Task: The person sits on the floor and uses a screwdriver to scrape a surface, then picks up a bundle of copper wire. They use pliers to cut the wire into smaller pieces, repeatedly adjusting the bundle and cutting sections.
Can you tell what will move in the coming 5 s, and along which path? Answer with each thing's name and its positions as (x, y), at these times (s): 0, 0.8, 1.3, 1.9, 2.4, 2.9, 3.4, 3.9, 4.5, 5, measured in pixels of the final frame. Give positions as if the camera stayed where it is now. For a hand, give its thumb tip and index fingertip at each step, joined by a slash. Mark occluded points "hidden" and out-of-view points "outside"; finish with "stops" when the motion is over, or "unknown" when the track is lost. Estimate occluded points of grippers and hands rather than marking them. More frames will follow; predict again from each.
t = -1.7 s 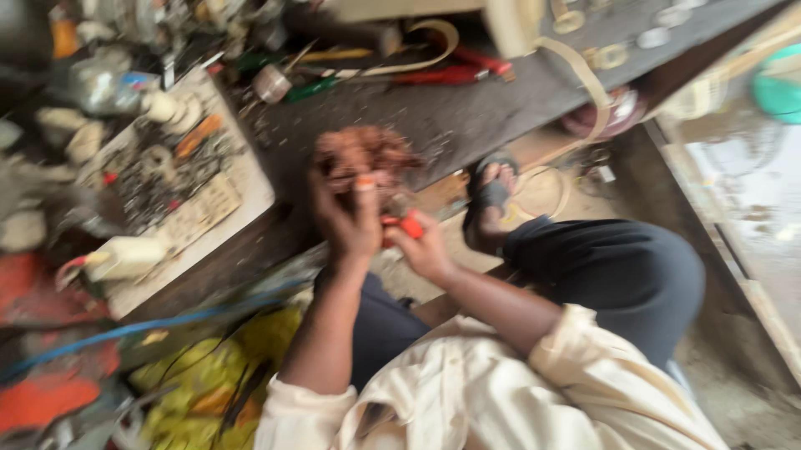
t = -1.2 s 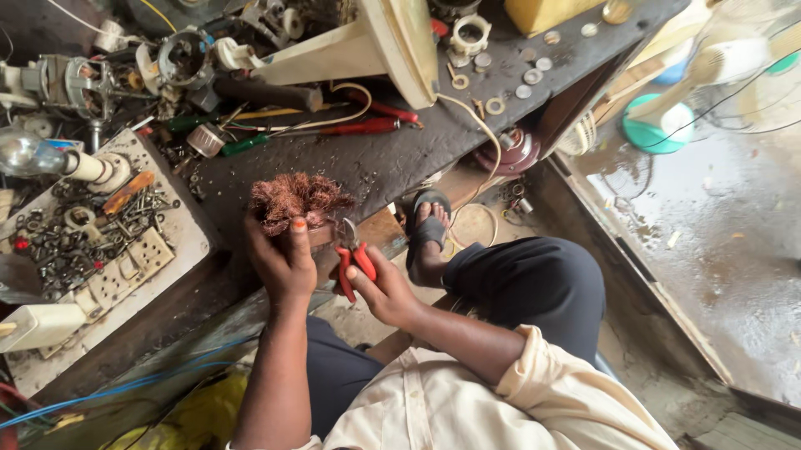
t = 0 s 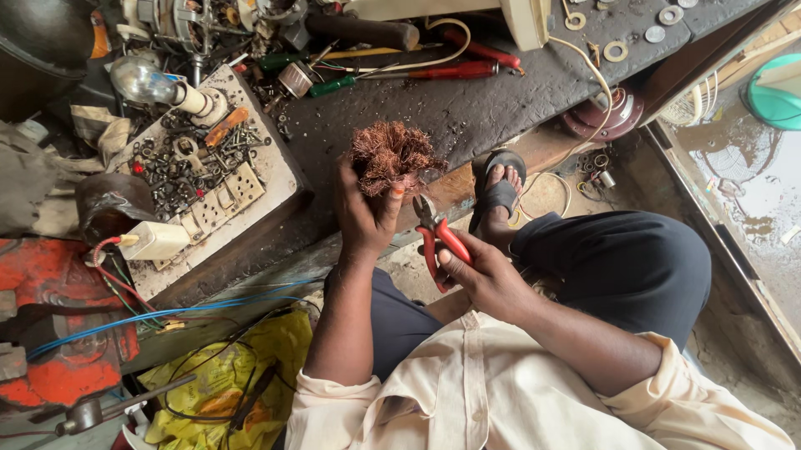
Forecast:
red-handled cutting pliers: (436, 235) (429, 234) (438, 236) (452, 274) (430, 226) (456, 119) (448, 116) stops
left hand: (399, 185)/(369, 148) (405, 189)/(371, 148) (400, 188)/(368, 148) (395, 191)/(365, 150) (391, 195)/(360, 149) (389, 187)/(357, 146) (398, 178)/(365, 140) (389, 184)/(360, 143) (388, 185)/(359, 145) (381, 184)/(356, 145)
right hand: (441, 258)/(429, 242) (423, 249)/(416, 249) (431, 248)/(422, 247) (437, 281)/(433, 260) (421, 224)/(429, 194) (454, 139)/(465, 86) (410, 197)/(408, 172) (423, 193)/(425, 184) (423, 198)/(425, 177) (436, 196)/(434, 190)

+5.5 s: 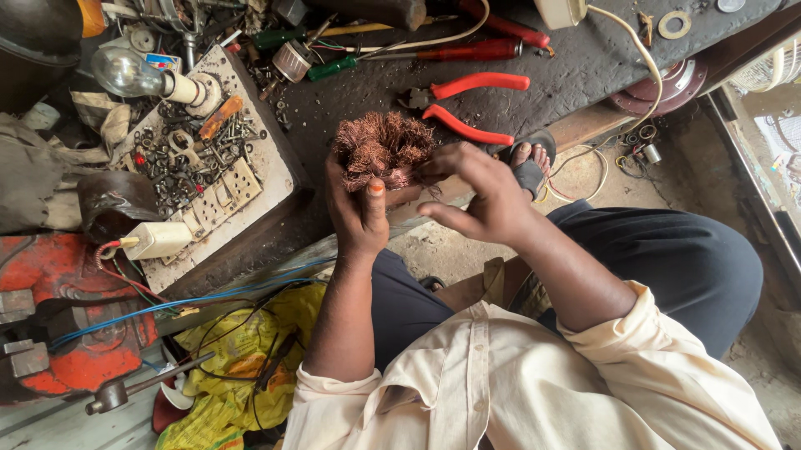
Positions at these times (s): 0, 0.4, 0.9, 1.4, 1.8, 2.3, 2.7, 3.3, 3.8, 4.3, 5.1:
left hand: (374, 186)/(348, 138) (374, 191)/(351, 138) (369, 200)/(354, 137) (378, 198)/(359, 141) (381, 200)/(355, 139) (380, 205)/(357, 140) (385, 205)/(358, 141) (377, 197)/(354, 138) (412, 202)/(360, 142) (391, 180)/(360, 142) (393, 182)/(355, 134)
right hand: (427, 210)/(438, 165) (425, 192)/(428, 180) (416, 203)/(418, 183) (417, 205)/(407, 183) (402, 211)/(399, 191) (396, 203)/(392, 177) (402, 204)/(398, 181) (430, 199)/(433, 178) (415, 204)/(415, 191) (459, 157)/(476, 93) (457, 154)/(466, 91)

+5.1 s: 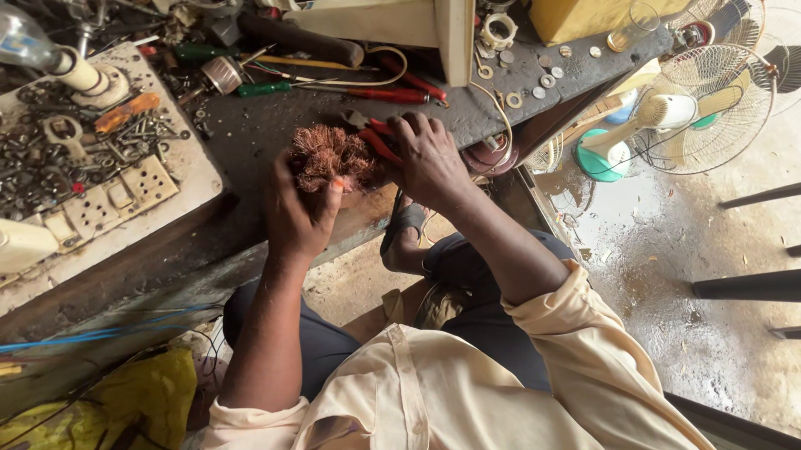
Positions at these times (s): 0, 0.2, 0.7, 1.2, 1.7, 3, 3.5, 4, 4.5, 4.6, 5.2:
red-handled cutting pliers: (379, 135) (397, 145) (412, 277) (424, 270) (388, 248) (370, 234) (367, 234) (369, 229) stops
left hand: (338, 183)/(296, 144) (334, 179)/(304, 147) (329, 181)/(293, 151) (332, 188)/(301, 155) (340, 194)/(305, 156) (346, 194)/(307, 165) (344, 192)/(305, 164) (341, 193)/(303, 166) (349, 196)/(302, 160) (351, 194)/(304, 161) (344, 187)/(302, 168)
right hand: (384, 168)/(391, 116) (413, 177)/(415, 141) (427, 281)/(411, 271) (430, 297)/(420, 268) (391, 280)/(373, 256) (362, 255)/(355, 247) (351, 254)/(351, 261) (364, 250)/(351, 247) (367, 243)/(360, 248) (362, 244)/(361, 247) (350, 247)/(353, 244)

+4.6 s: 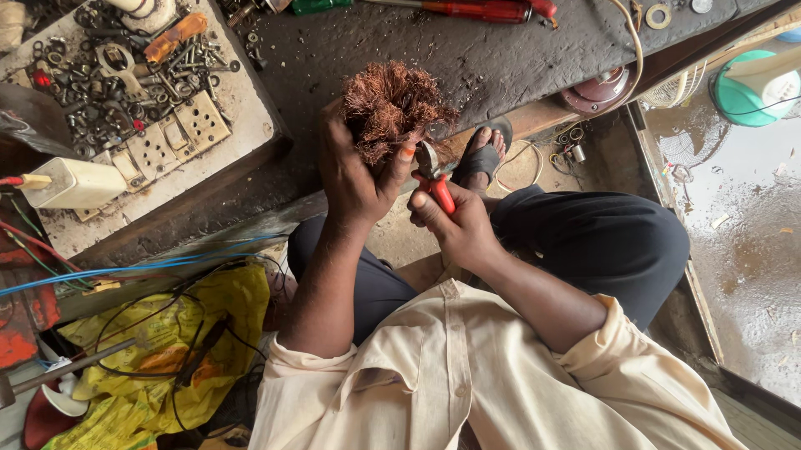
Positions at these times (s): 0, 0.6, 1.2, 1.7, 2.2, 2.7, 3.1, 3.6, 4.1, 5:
copper wire bundle on a motor core: (394, 111) (393, 109) (395, 101) (402, 102) (396, 104) (368, 107) (380, 103) (375, 108) (371, 115) (383, 107)
red-handled cutting pliers: (434, 185) (428, 183) (425, 177) (428, 176) (418, 170) (427, 172) (419, 165) (426, 180) (425, 178) (413, 178)
left hand: (412, 146)/(361, 97) (404, 137)/(358, 105) (401, 133)/(359, 97) (407, 133)/(368, 92) (393, 124)/(352, 85) (369, 135)/(325, 111) (370, 127)/(355, 107) (377, 133)/(359, 121) (379, 155)/(359, 120) (350, 90)/(352, 97)
right hand: (416, 200)/(414, 200) (402, 202)/(406, 197) (404, 196)/(397, 168) (402, 199)/(399, 179) (398, 190)/(394, 172) (430, 208)/(411, 180) (410, 189)/(409, 179) (412, 192)/(408, 183) (414, 194)/(409, 191) (413, 204)/(402, 202)

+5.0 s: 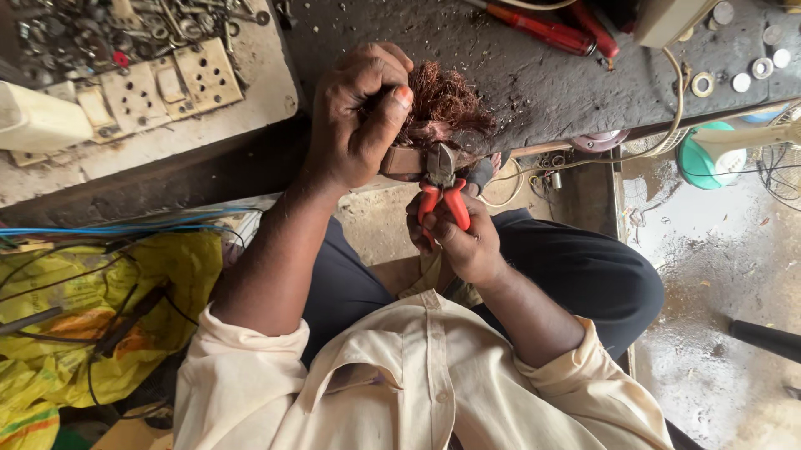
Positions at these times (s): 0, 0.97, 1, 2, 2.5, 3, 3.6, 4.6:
copper wire bundle on a motor core: (436, 117) (418, 117) (419, 117) (436, 95) (441, 94) (438, 101) (444, 97) (444, 96)
red-handled cutting pliers: (442, 195) (535, 196) (540, 186) (530, 78) stops
left hand: (407, 92)/(402, 98) (391, 93)/(377, 108) (391, 95)/(376, 109) (415, 116)/(401, 117) (415, 115)/(401, 118) (412, 117)/(398, 120) (420, 117)/(406, 115) (424, 124)/(410, 118)
right hand: (433, 222)/(416, 214) (511, 224)/(529, 191) (518, 218)/(545, 175) (440, 152)/(443, 134) (450, 142)/(452, 130) (515, 135)/(520, 131) (432, 161)/(444, 144) (454, 150)/(459, 137)

